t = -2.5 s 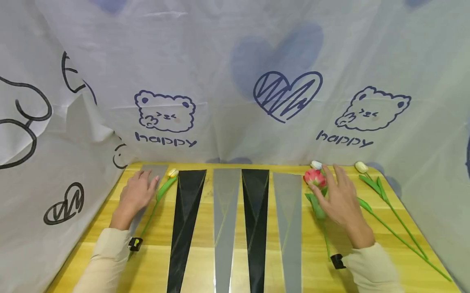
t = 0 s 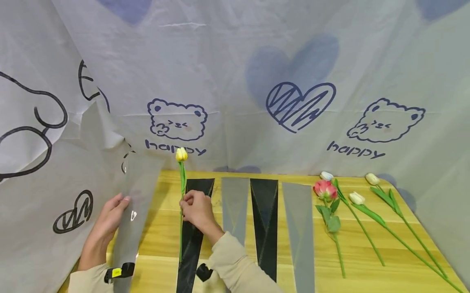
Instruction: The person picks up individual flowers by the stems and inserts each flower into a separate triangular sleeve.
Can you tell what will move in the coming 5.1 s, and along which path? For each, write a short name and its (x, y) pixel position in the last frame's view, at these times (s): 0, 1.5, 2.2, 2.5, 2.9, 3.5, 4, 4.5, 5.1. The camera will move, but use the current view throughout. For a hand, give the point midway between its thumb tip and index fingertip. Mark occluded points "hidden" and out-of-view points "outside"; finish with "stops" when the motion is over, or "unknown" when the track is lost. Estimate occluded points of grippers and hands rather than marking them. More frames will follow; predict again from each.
yellow tulip: (183, 186) (322, 164) (326, 164) (340, 166) (343, 167) (319, 167) (302, 169) (296, 169) (281, 177)
gray triangular sleeve: (131, 224) (184, 212) (202, 212) (212, 214) (215, 217) (220, 218) (221, 218) stops
left hand: (135, 192) (189, 182) (211, 193) (220, 200) (224, 201) (227, 202) (229, 202) stops
right hand: (183, 199) (306, 173) (310, 168) (322, 166) (324, 166) (300, 167) (285, 172) (280, 173) (270, 180)

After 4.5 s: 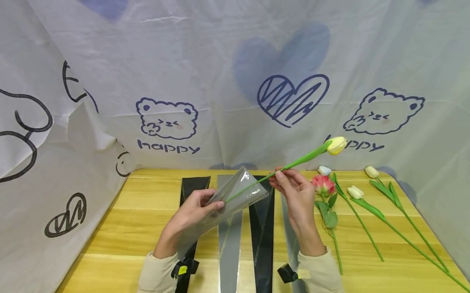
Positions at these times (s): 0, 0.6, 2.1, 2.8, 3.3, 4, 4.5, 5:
yellow tulip: (289, 166) (275, 174) (262, 182) (262, 182) (260, 185) (243, 194) (243, 194) (239, 197)
gray triangular sleeve: (213, 217) (215, 217) (219, 215) (220, 215) stops
right hand: (273, 170) (263, 178) (256, 185) (284, 167) (281, 170) (262, 179) (261, 179) (256, 184)

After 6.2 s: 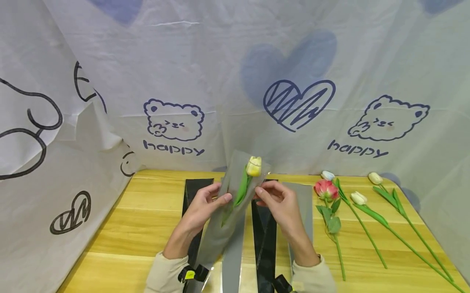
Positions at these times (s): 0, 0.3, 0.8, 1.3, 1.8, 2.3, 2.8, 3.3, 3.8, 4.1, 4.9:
yellow tulip: (240, 197) (250, 195) (237, 189) (241, 188) (219, 182) (173, 182) (158, 201) (159, 206) stops
gray triangular sleeve: (227, 221) (239, 220) (235, 217) (237, 214) (218, 211) (169, 213) (153, 223) (152, 227) stops
black triangular sleeve: (195, 243) (195, 243) (195, 243) (195, 243) (195, 243) (195, 243) (195, 243) (195, 243) (195, 243) (198, 227) (185, 225)
left hand: (231, 188) (231, 191) (226, 187) (231, 187) (213, 184) (170, 181) (157, 197) (154, 197) (189, 192) (197, 203) (195, 196)
right hand: (255, 187) (263, 181) (252, 183) (256, 181) (263, 178) (288, 177) (306, 178) (326, 181) (337, 193) (336, 205) (323, 216)

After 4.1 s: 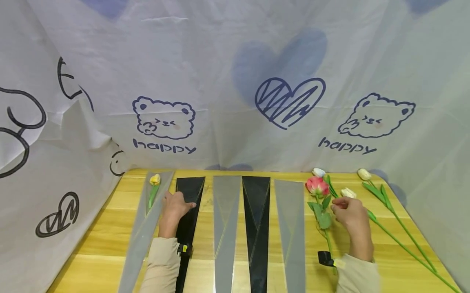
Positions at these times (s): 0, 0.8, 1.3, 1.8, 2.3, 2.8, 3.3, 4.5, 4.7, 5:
black triangular sleeve: (187, 228) (174, 226) (176, 218) (179, 219) (181, 218) (188, 216) (184, 221) (188, 220) stops
pink rose: (322, 216) (315, 217) (312, 217) (317, 197) (323, 180) (316, 172) (306, 169) (306, 160) (302, 161) (292, 162)
left hand: (189, 201) (188, 195) (190, 186) (190, 176) (192, 182) (200, 187) (207, 188) (219, 191) stops
right hand: (326, 202) (314, 212) (311, 212) (315, 193) (317, 177) (311, 171) (301, 167) (298, 160) (293, 161) (285, 162)

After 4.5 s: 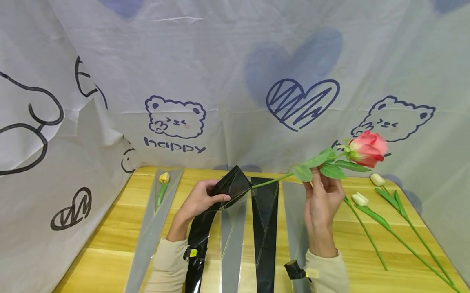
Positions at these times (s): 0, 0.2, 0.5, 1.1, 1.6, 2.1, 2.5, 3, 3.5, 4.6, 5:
black triangular sleeve: (204, 221) (205, 222) (205, 222) (207, 222) (209, 222) (211, 222) (213, 222) (211, 222) (211, 221) (218, 224) (217, 223)
pink rose: (322, 164) (318, 164) (306, 166) (288, 170) (280, 172) (275, 174) (270, 175) (264, 180) (261, 181) (262, 185) (262, 185)
left hand: (228, 191) (229, 192) (231, 193) (233, 194) (235, 194) (237, 193) (238, 193) (239, 194) (240, 192) (240, 200) (242, 198)
right hand: (310, 162) (304, 164) (296, 165) (279, 169) (272, 172) (267, 173) (261, 176) (259, 181) (258, 184) (274, 170) (277, 171)

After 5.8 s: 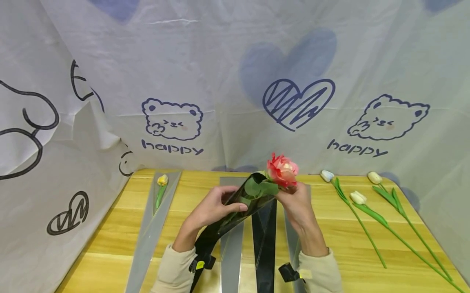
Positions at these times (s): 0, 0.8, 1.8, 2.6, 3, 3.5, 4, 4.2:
black triangular sleeve: (220, 225) (221, 219) (223, 220) (219, 220) (217, 220) (221, 218) (239, 187) (238, 187)
pink rose: (257, 189) (261, 188) (253, 180) (251, 185) (252, 186) (250, 190) (256, 186) (256, 186)
left hand: (245, 200) (245, 200) (242, 192) (244, 193) (244, 193) (246, 192) (252, 187) (250, 186)
right hand: (266, 179) (272, 179) (273, 178) (280, 168) (277, 172) (270, 182) stops

